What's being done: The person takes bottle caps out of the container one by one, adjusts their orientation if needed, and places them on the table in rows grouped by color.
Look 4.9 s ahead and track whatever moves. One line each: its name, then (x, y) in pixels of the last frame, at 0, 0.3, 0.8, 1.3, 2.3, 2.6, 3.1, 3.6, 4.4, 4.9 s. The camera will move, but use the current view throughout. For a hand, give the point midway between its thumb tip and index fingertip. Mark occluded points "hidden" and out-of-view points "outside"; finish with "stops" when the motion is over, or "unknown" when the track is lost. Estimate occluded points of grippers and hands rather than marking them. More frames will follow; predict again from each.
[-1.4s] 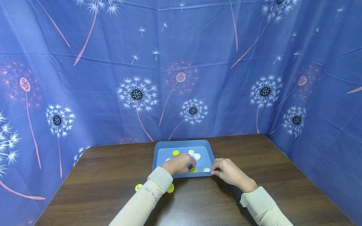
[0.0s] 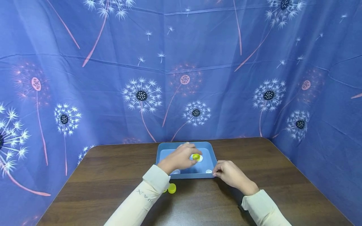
yellow bottle cap with printed top: (196, 156) (191, 157) (187, 172) (183, 184) (183, 189) stops
left hand: (203, 160) (198, 161) (192, 175) (186, 189) (184, 192) (185, 192) (192, 156) (190, 141) (185, 151) (184, 157)

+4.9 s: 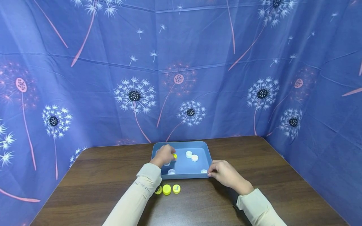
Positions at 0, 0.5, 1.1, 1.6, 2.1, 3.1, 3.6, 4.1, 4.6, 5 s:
plain yellow bottle cap: (175, 156) (174, 158) (174, 152) (180, 149) (184, 159) (190, 183) (188, 187) stops
left hand: (179, 157) (178, 160) (179, 154) (187, 151) (192, 162) (196, 187) (192, 191) (190, 191) (189, 191) (188, 189)

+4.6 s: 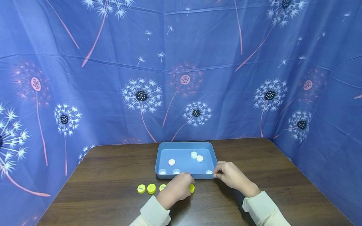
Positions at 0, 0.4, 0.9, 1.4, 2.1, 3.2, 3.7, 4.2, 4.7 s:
white bottle cap: (171, 162) (171, 162) (171, 162) (171, 162) (171, 162) (171, 162) (172, 161) (166, 150) (154, 156)
left hand: (194, 191) (193, 189) (181, 164) (177, 151) (177, 158) (176, 164) (176, 162) (173, 150) (160, 159)

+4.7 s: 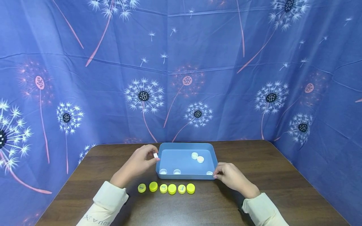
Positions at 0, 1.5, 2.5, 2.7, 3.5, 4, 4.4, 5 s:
white bottle cap: (156, 156) (138, 199) stops
left hand: (161, 159) (141, 206) (141, 202) (142, 193) (178, 160) (182, 164) (181, 171) (180, 173)

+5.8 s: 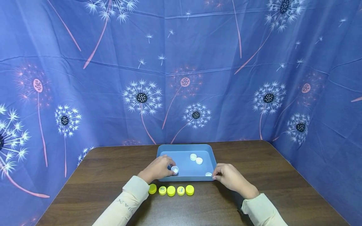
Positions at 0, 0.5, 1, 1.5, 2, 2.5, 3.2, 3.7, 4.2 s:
white bottle cap: (175, 169) (170, 166) (162, 169) (151, 178) (148, 191) (146, 200) stops
left hand: (179, 172) (175, 168) (169, 169) (155, 180) (151, 195) (147, 204) (145, 208) (146, 202) (161, 168)

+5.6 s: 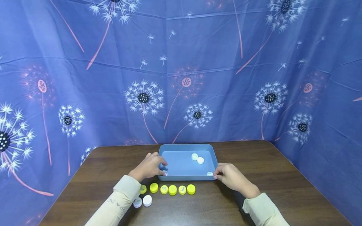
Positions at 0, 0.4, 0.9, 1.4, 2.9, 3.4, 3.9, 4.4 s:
white bottle cap: (165, 173) (164, 172) (165, 170) (165, 170) (160, 182) (157, 198) stops
left hand: (170, 172) (171, 171) (169, 173) (170, 172) (165, 185) (161, 203) (161, 207) (160, 206)

